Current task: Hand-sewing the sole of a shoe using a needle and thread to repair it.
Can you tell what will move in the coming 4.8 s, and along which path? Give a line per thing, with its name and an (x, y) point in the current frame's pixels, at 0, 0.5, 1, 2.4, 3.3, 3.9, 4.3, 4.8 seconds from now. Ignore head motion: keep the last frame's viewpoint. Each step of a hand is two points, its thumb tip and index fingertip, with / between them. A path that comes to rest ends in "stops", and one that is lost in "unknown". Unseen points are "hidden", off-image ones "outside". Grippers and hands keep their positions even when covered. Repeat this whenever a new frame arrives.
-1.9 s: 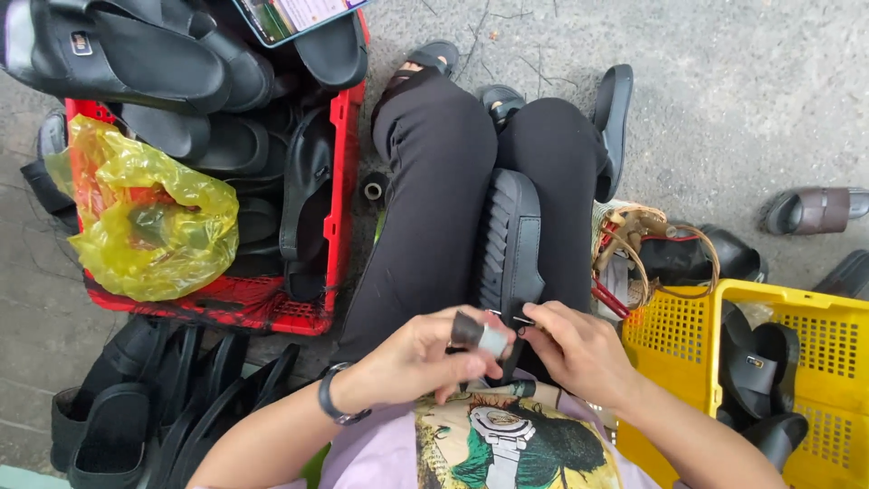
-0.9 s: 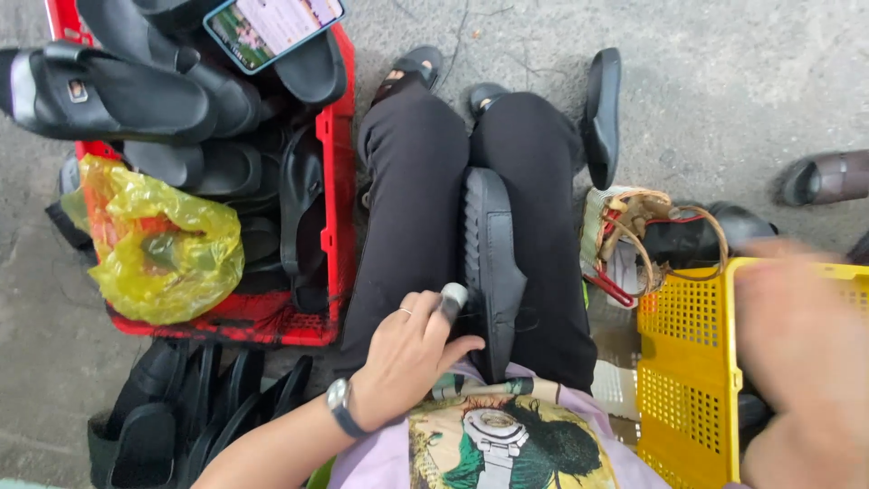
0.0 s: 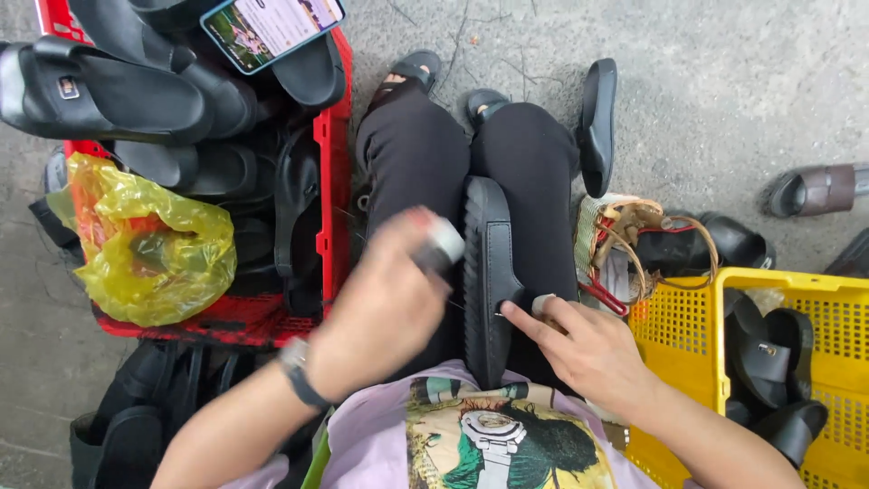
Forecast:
sewing awl needle: (508, 315) (504, 313) (489, 313) (535, 342) (514, 313) (514, 309) (531, 320) (532, 325)
black sewing thread: (445, 299) (382, 262) hidden hidden (385, 261) (530, 249) (369, 306) (550, 323)
left hand: (423, 265)/(419, 222) (484, 334)/(464, 274) (482, 351)/(441, 334) (495, 356)/(461, 338) (488, 332)/(474, 280) (481, 371)/(479, 365) (489, 326)/(475, 309) (495, 353)/(468, 367)
right hand: (548, 325)/(507, 307) (539, 323)/(503, 305) (510, 330)/(507, 310) (542, 360)/(538, 307) (544, 320)/(510, 304) (517, 328)/(522, 307) (559, 326)/(521, 302) (638, 343)/(626, 331)

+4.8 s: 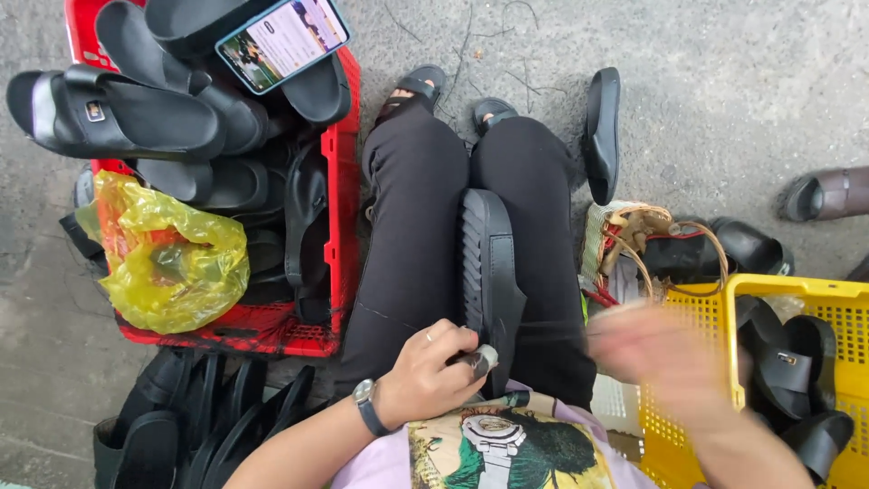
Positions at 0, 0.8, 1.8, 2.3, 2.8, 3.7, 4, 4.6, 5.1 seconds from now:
sewing awl needle: (527, 329) (529, 337) (507, 309) (564, 338) (539, 344) (516, 346) (529, 324) (535, 328) (550, 332)
black sewing thread: (543, 327) (455, 234) (410, 284) (392, 304) (399, 307) (395, 305) (392, 308) (467, 300) (430, 266)
left hand: (489, 357)/(462, 369) (427, 146)/(446, 184) (456, 333)/(471, 327) (501, 322)/(484, 324) (523, 348)/(486, 346) (488, 345)/(481, 331) (473, 339)/(468, 325) (477, 319)/(480, 339) (480, 152)/(498, 186)
right hand: (631, 347)/(618, 335) (525, 323)/(515, 311) (506, 326)/(509, 304) (603, 349)/(566, 322) (570, 352)/(566, 341) (541, 354)/(534, 347) (551, 343)/(547, 337) (541, 349)/(540, 291) (539, 314)/(523, 302)

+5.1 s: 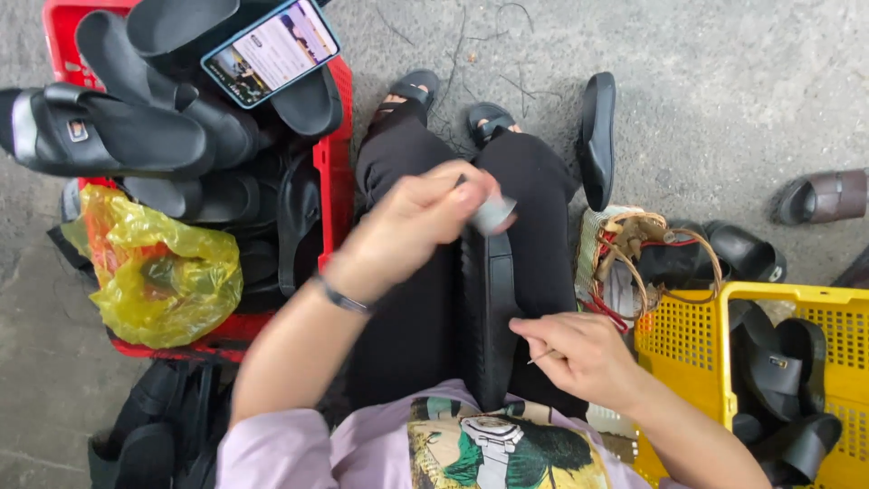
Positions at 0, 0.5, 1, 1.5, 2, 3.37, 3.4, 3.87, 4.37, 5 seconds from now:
black slide sandal with ridged sole: (489, 306) (489, 321) (489, 318) (480, 310) (481, 312) (481, 308) (481, 308) (479, 302) (475, 311) (464, 289)
sewing awl needle: (543, 355) (527, 347) (506, 330) (518, 358) (546, 346) (498, 320) (498, 319) (491, 317) (507, 321) hidden
black sewing thread: (421, 293) (380, 258) (385, 285) (380, 280) hidden (383, 268) (383, 267) hidden hidden hidden
left hand: (470, 185)/(490, 216) (506, 376)/(490, 312) (489, 357)/(468, 285) (489, 361)/(459, 268) (475, 372)/(427, 348) (472, 339)/(450, 284) (473, 339)/(452, 280) (473, 341)/(455, 272) (466, 343)/(448, 277) (430, 348)/(435, 325)
right hand: (533, 335)/(516, 323) (527, 360)/(527, 318) (541, 339)/(505, 318) (524, 343)/(504, 336) (527, 345)/(508, 345) (538, 326)/(498, 310) (536, 329)/(498, 310) (497, 326)/(489, 312) (526, 328)/(483, 315) unknown

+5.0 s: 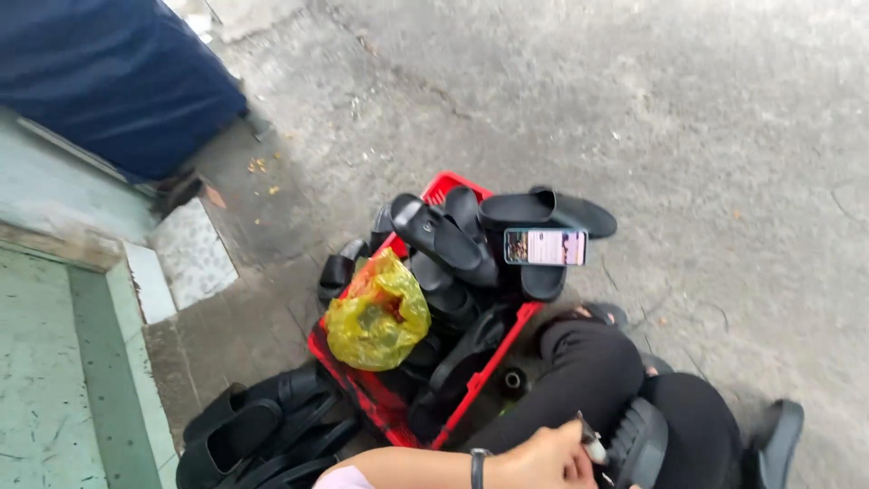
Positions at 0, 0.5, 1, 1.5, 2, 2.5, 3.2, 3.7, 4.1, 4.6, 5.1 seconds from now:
black slide sandal with ridged sole: (635, 446) (654, 447) (646, 477) (643, 474) (639, 477) (643, 472) (633, 461) (631, 475) (636, 469) (639, 474) (642, 482)
sewing awl needle: hidden hidden hidden outside outside (655, 488) (640, 475) outside (636, 475) (642, 478) outside
black sewing thread: hidden hidden hidden hidden (634, 422) hidden hidden hidden hidden (565, 404) (546, 423)
left hand: (581, 473)/(592, 459) outside outside (644, 422)/(654, 462) (599, 337)/(598, 336) outside/(638, 428) (621, 484)/(619, 424) outside/(631, 426) (622, 485)/(618, 428) (618, 488)/(613, 450) outside/(605, 478)

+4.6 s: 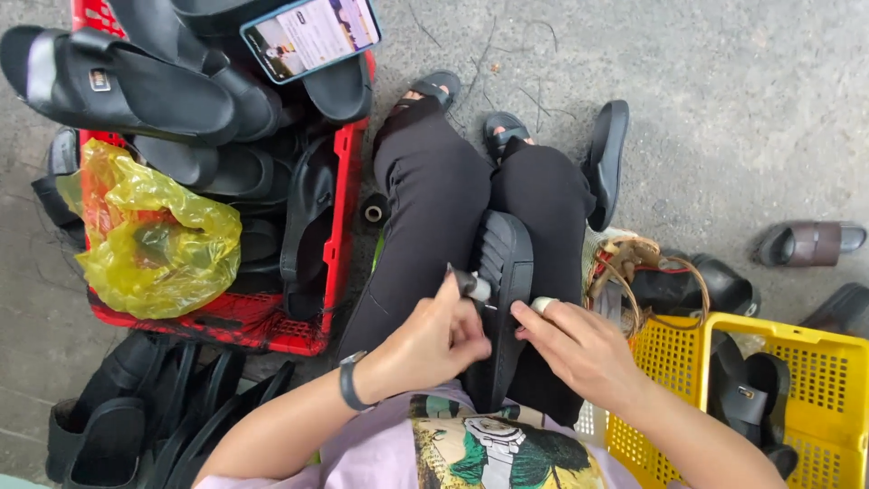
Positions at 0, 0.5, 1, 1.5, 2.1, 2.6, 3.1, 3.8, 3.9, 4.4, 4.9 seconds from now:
black slide sandal with ridged sole: (501, 310) (509, 314) (501, 313) (493, 307) (504, 315) (512, 313) (522, 309) (522, 317) (521, 311) (515, 304) (512, 313)
sewing awl needle: (505, 310) (523, 318) (523, 316) (495, 307) (521, 317) (612, 323) (551, 316) (552, 373) (564, 375) (533, 314) (529, 306)
black sewing thread: (407, 278) (396, 310) (387, 315) (383, 313) (394, 310) (411, 311) (420, 307) (449, 288) (453, 286) (477, 270) (417, 255)
left hand: (486, 337)/(472, 302) (484, 337)/(472, 331) (483, 335)/(472, 326) (479, 333)/(469, 306) (481, 346)/(470, 294) (519, 341)/(498, 324) (537, 345)/(496, 356) (501, 340)/(476, 340) (509, 325)/(504, 337) (428, 172)/(414, 167) (505, 323)/(498, 264)
right hand: (527, 335)/(519, 310) (561, 333)/(529, 311) (571, 346)/(522, 309) (530, 322)/(507, 309) (524, 333)/(521, 313) (621, 357)/(570, 320) (574, 334)/(568, 316) (552, 353)/(540, 336) (553, 353)/(540, 342) (561, 322)/(536, 298) (573, 333)/(529, 299)

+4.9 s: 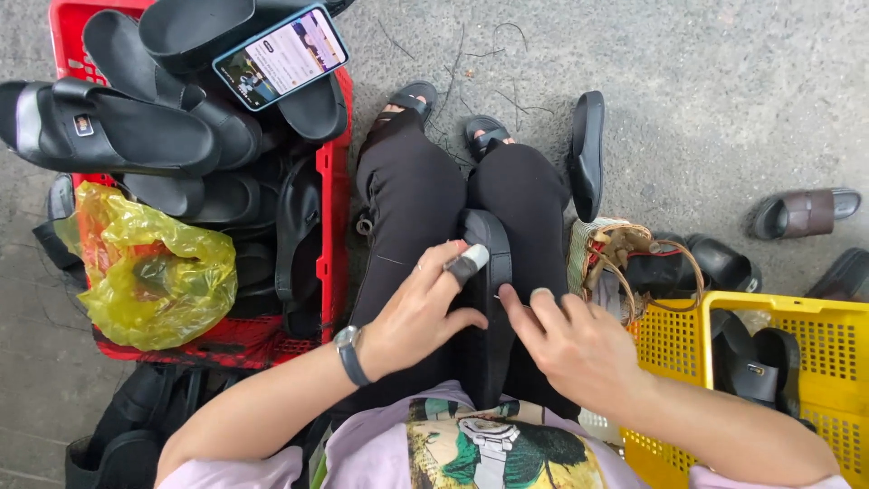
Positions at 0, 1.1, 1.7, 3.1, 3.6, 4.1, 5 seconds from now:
sewing awl needle: (505, 299) (492, 302) (517, 302) (757, 307) (646, 324) (559, 336) (505, 291)
black sewing thread: (391, 261) (363, 311) (371, 312) (553, 300) (532, 295) (466, 269) (385, 270)
left hand: (485, 318)/(469, 261) (473, 323)/(455, 287) (469, 330)/(448, 275) (456, 324)/(488, 337) (461, 318)/(489, 331) (447, 200)/(470, 242) (479, 308)/(466, 253)
right hand: (551, 320)/(504, 292) (503, 314)/(503, 297) (522, 313)/(496, 296) (768, 314)/(743, 279) (732, 371)/(738, 325) (530, 324)/(517, 322) (537, 299)/(503, 283)

